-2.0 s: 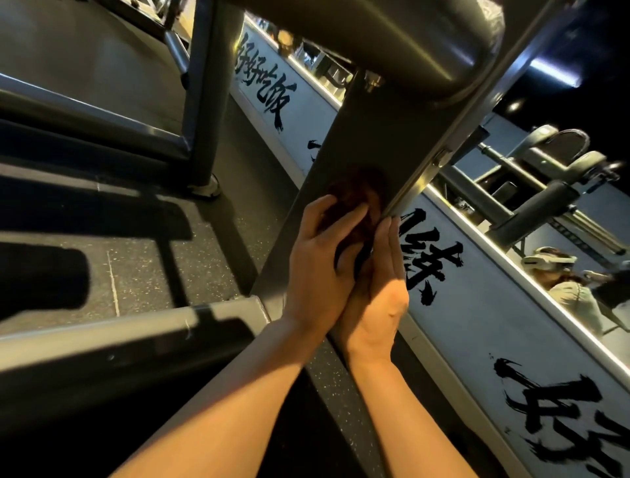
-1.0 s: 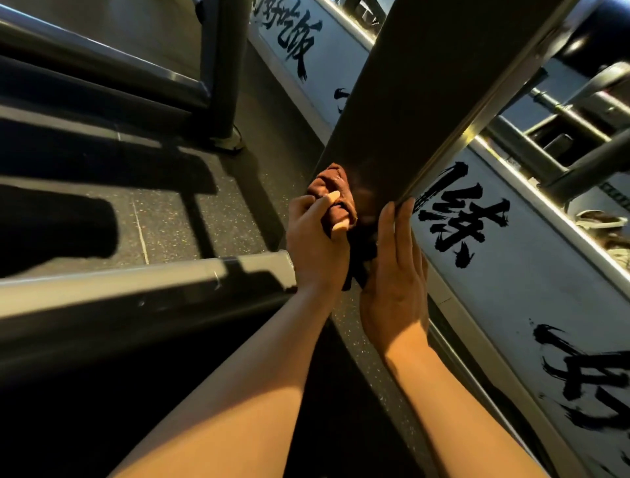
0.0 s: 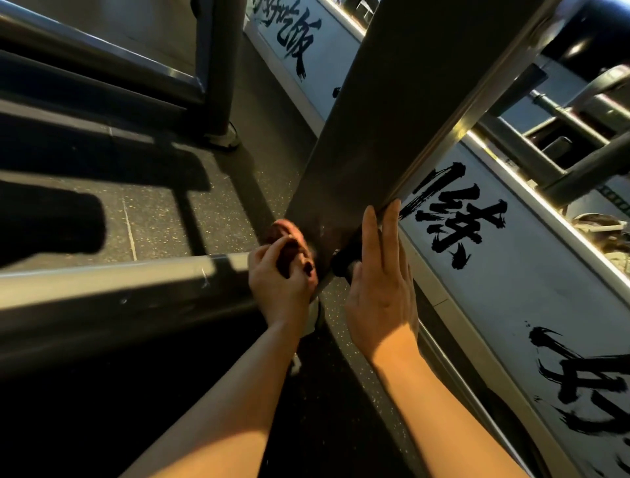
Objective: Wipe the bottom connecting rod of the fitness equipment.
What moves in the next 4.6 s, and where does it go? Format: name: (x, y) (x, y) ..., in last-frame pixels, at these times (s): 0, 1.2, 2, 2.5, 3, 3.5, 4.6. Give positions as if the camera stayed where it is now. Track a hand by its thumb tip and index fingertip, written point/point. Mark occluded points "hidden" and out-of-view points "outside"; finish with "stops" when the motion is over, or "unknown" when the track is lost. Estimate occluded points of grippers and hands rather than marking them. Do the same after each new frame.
reddish-brown cleaning cloth: (292, 251) (297, 260) (261, 288) (277, 309) (265, 276) (198, 266) (337, 298)
left hand: (295, 259)/(285, 236) (305, 282)/(306, 267) (256, 313)/(272, 279) (177, 324)/(188, 289) (187, 324)/(195, 286) (177, 324)/(182, 277) (354, 315)/(340, 265)
right hand: (355, 271)/(372, 207) (347, 273)/(364, 214) (264, 314)/(276, 272) (231, 305)/(237, 268) (245, 258)/(253, 240) (183, 287)/(188, 257) (432, 417)/(427, 386)

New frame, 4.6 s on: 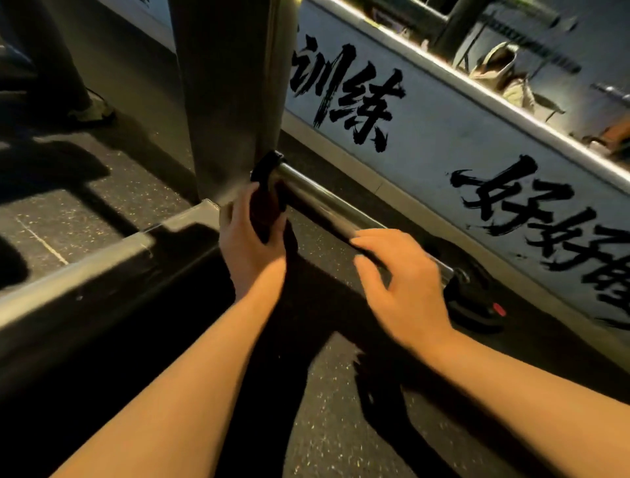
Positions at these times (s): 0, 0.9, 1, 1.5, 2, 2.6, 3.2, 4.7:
reddish-brown cleaning cloth: (264, 209) (343, 242) (372, 262) (311, 243) (401, 303) (328, 224) (191, 229) (69, 283)
left hand: (283, 216)/(254, 180) (356, 256)/(357, 231) (390, 283)/(397, 253) (318, 250)/(315, 237) (370, 282)/(383, 269) (312, 253)/(306, 204) (145, 295)/(132, 245) (30, 378)/(14, 322)
right hand: (359, 255)/(352, 238) (438, 276)/(426, 253) (439, 275)/(426, 253) (431, 278)/(431, 252) (414, 292)/(409, 269) (350, 253)/(345, 204) (217, 232)/(202, 199) (98, 305)/(70, 285)

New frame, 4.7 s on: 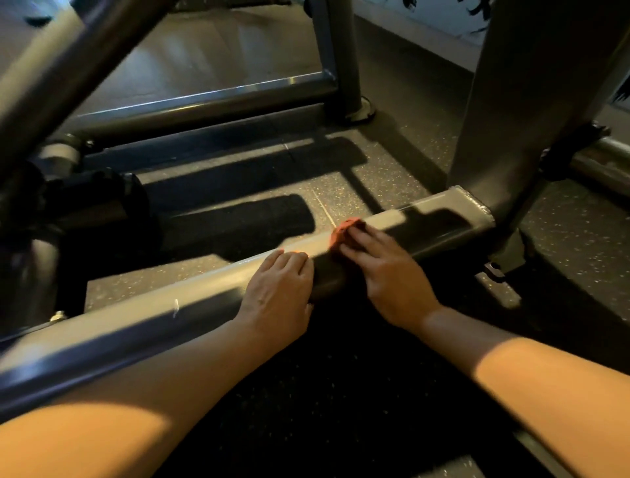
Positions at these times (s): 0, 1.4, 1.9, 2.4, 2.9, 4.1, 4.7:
reddish-brown cleaning cloth: (348, 239) (352, 227) (314, 240) (318, 253) (294, 254) (219, 271) (206, 281)
left hand: (321, 298)/(318, 257) (238, 329)/(223, 284) (215, 351)/(198, 297) (231, 344)/(215, 300) (220, 344)/(199, 301) (138, 390)/(102, 335) (138, 399)/(95, 334)
right hand: (364, 261)/(346, 241) (351, 255)/(347, 239) (317, 269)/(309, 251) (318, 286)/(314, 259) (288, 295)/(289, 261) (223, 311)/(214, 286) (201, 326)/(200, 294)

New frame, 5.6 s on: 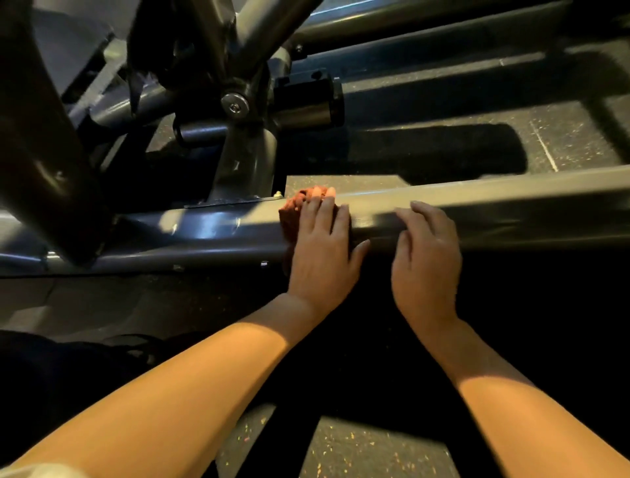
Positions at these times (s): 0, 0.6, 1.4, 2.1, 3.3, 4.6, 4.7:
reddish-brown cleaning cloth: (305, 212) (296, 209) (240, 218) (223, 222) (237, 164) (234, 146) (232, 162)
left hand: (359, 233)/(343, 198) (307, 240)/(316, 206) (243, 249)/(259, 224) (227, 252)/(241, 231) (233, 180)/(237, 159) (239, 158)/(239, 139) (232, 178)/(234, 157)
right hand: (406, 230)/(399, 211) (341, 254)/(338, 226) (292, 241)/(288, 224) (291, 237)/(298, 220) (284, 212)/(295, 212) (281, 201)/(291, 216) (284, 205)/(292, 217)

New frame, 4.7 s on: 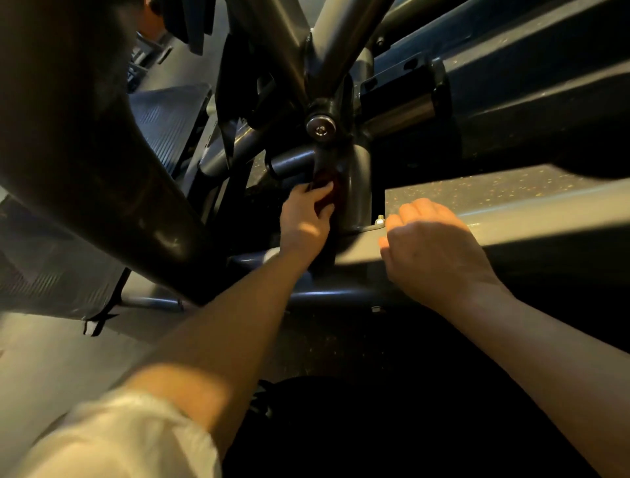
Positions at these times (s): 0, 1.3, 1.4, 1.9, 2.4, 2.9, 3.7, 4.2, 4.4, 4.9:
reddish-brown cleaning cloth: (326, 190) (272, 270) (250, 282) (263, 270) (233, 277) (243, 271) (204, 269) (201, 251) (200, 287) (200, 236)
left hand: (328, 207)/(327, 184) (269, 276)/(270, 255) (247, 274)/(244, 255) (261, 271)/(257, 253) (237, 286)/(233, 266) (250, 280)/(244, 260) (171, 317)/(192, 282) (163, 297)/(193, 259) (159, 328)/(189, 295) (165, 271)/(190, 235)
right hand: (393, 236)/(406, 249) (362, 284)/(358, 255) (362, 286)/(358, 257) (358, 286)/(357, 257) (360, 284)/(355, 260) (361, 286)/(358, 260) (368, 298)/(361, 263) (362, 287)/(364, 258) (357, 293)/(364, 261) (358, 292)/(363, 258)

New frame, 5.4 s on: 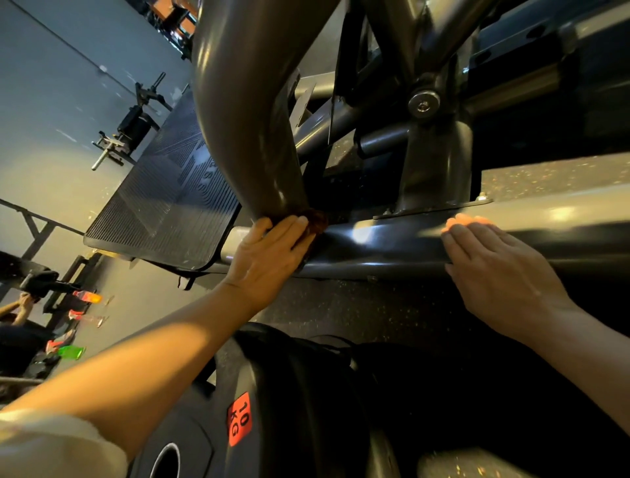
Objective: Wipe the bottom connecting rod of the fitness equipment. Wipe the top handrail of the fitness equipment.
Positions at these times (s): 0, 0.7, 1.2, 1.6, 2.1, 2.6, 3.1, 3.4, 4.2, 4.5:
reddish-brown cleaning cloth: (308, 227) (309, 214) (389, 271) hidden hidden hidden hidden hidden hidden hidden
left hand: (273, 267)/(299, 230) (279, 232)/(305, 218) (382, 291)/(396, 240) unknown
right hand: (455, 262)/(460, 234) (462, 257)/(461, 232) (428, 298)/(421, 224) unknown

